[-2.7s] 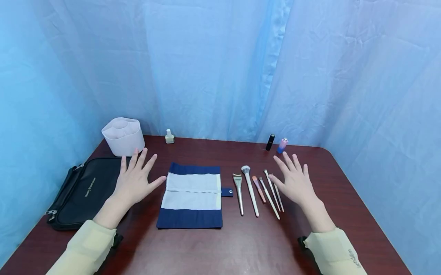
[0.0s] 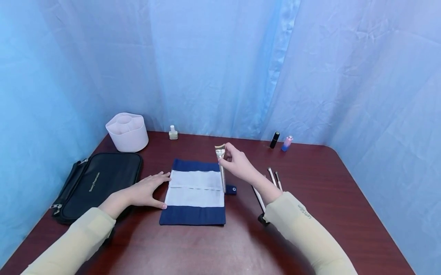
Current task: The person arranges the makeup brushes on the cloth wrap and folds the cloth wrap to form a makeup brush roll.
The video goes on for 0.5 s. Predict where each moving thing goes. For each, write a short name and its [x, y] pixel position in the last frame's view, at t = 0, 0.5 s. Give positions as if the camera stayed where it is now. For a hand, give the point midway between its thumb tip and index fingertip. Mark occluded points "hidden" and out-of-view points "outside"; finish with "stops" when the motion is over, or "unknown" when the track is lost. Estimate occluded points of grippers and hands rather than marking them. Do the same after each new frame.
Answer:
wide gold makeup brush: [222, 168] [201, 161]
right hand: [223, 156] [204, 146]

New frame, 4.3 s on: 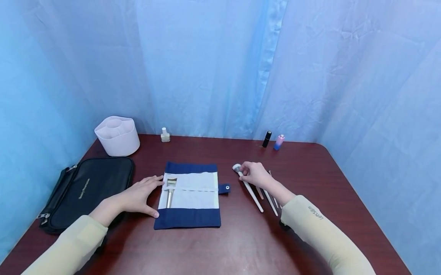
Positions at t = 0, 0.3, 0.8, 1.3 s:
large white powder brush: [249, 188] [248, 188] [240, 181] [220, 163]
right hand: [244, 174] [242, 174] [235, 163] [220, 148]

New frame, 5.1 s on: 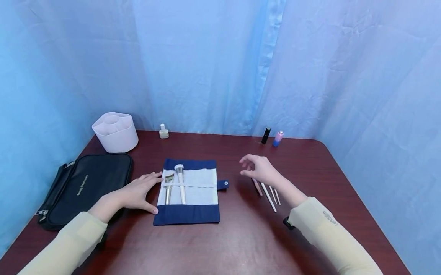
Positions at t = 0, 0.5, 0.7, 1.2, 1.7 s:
small pink makeup brush: [256, 184] [256, 184] [254, 184] [252, 182] [245, 171]
right hand: [244, 168] [253, 176] [252, 177] [248, 176] [243, 165]

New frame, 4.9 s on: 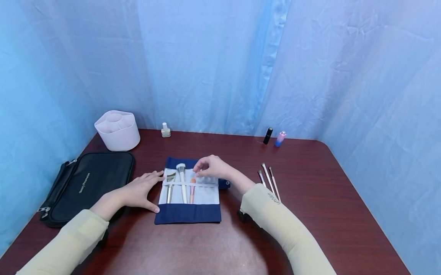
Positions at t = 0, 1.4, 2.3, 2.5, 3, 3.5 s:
right hand: [199, 173] [265, 179] [261, 181] [261, 180] [254, 170] unknown

